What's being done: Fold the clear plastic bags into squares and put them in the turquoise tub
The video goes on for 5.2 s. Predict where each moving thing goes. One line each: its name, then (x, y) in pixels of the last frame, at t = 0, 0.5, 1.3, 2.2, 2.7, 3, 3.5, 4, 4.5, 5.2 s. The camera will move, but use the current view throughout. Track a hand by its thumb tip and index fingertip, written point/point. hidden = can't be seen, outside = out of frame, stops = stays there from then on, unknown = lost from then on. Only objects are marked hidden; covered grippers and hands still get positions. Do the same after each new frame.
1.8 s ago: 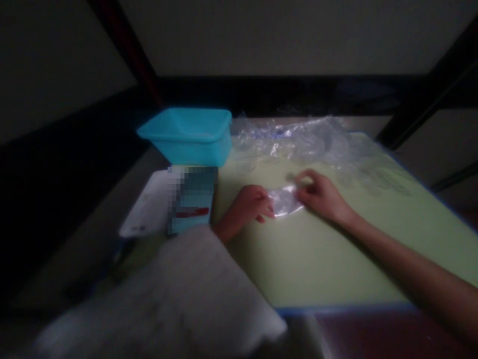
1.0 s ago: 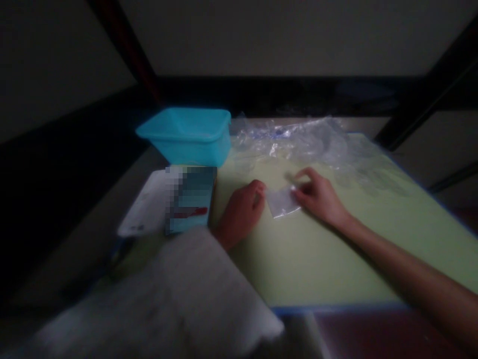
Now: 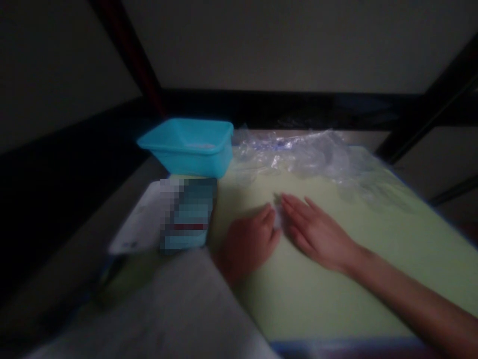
small folded clear plastic bag: (279, 214) (281, 217) (280, 219) (285, 222) (288, 217) (287, 217) (286, 218) (287, 222) stops
left hand: (277, 229)/(277, 213) (277, 230)/(273, 211) (270, 231)/(269, 215) (278, 240)/(282, 213) (276, 240)/(280, 209) (277, 240)/(283, 214) (273, 226)/(283, 216) (280, 215)/(278, 227) (279, 215)/(276, 194) (283, 227)/(284, 207)
right hand: (291, 230)/(279, 205) (287, 238)/(279, 209) (282, 239)/(276, 209) (284, 241)/(280, 207) (306, 235)/(293, 215) (303, 226)/(298, 225) (303, 216)/(298, 220) (297, 215)/(296, 201) (297, 213)/(291, 210) (293, 220)/(287, 211)

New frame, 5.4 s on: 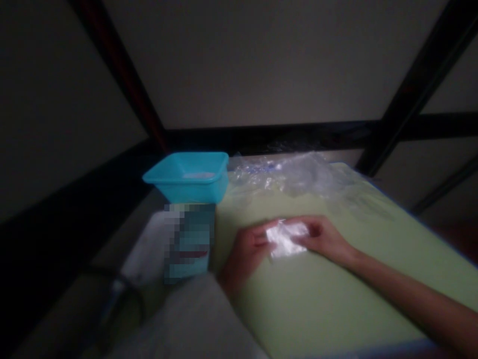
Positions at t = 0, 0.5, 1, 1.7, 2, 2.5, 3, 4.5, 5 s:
small folded clear plastic bag: (287, 238) (287, 235) (291, 246) (290, 236) (289, 240) (279, 230) (283, 232) (290, 228) (290, 229)
left hand: (281, 247)/(279, 222) (286, 258)/(275, 217) (277, 234)/(270, 223) (287, 250)/(284, 235) (286, 258)/(291, 247) (282, 246)/(277, 221) (284, 249)/(278, 218) unknown
right hand: (289, 242)/(282, 226) (292, 243)/(283, 224) (298, 244)/(286, 232) (296, 236)/(290, 211) (295, 237)/(291, 216) (293, 243)/(283, 216) (290, 242)/(280, 225) (294, 235)/(290, 220) (294, 235)/(290, 221)

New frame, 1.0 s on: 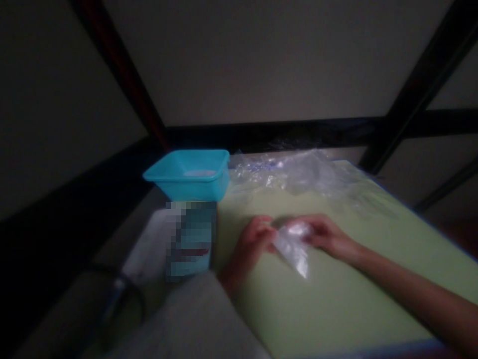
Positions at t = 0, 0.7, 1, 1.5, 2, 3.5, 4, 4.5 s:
small folded clear plastic bag: (293, 244) (292, 234) (291, 238) (281, 228) (285, 230) (292, 226) (292, 227) (304, 220)
turquoise plastic tub: (191, 174) (191, 174) (191, 174) (191, 174) (191, 174) hidden (190, 171) (230, 165)
left hand: (279, 232)/(272, 221) (289, 248)/(286, 233) (288, 256)/(293, 245) (284, 244)/(279, 218) (286, 247)/(280, 215) unknown
right hand: (301, 242)/(288, 229) (298, 234)/(292, 209) (297, 235)/(294, 214) (295, 241)/(285, 214) (292, 240)/(282, 222) (297, 233)/(292, 218) (296, 233)/(292, 219) (313, 226)/(306, 209)

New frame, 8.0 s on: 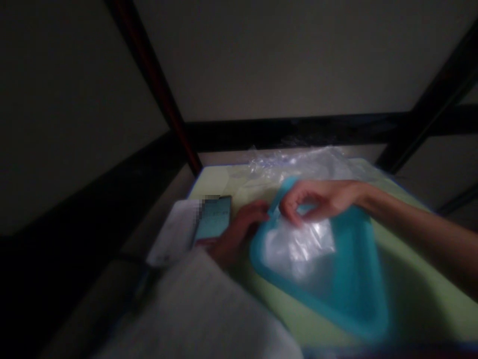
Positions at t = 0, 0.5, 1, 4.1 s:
small folded clear plastic bag: (310, 237) (320, 248) (308, 206) (302, 247)
right hand: (305, 230)/(303, 229) (313, 241)/(316, 239) (324, 196)/(317, 193) (309, 235)/(284, 239)

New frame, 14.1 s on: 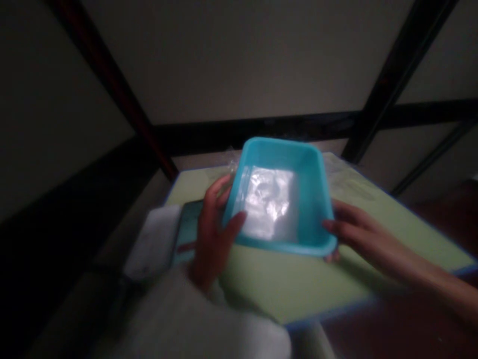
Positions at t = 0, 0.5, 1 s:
small folded clear plastic bag: (267, 199) (232, 145) (185, 162)
turquoise plastic tub: (280, 197) (236, 141) (179, 163)
left hand: (246, 211)/(230, 179) (267, 245)/(268, 229) (280, 251)/(291, 248)
right hand: (316, 225)/(318, 226) (267, 149)/(270, 146) (204, 159)/(206, 158)

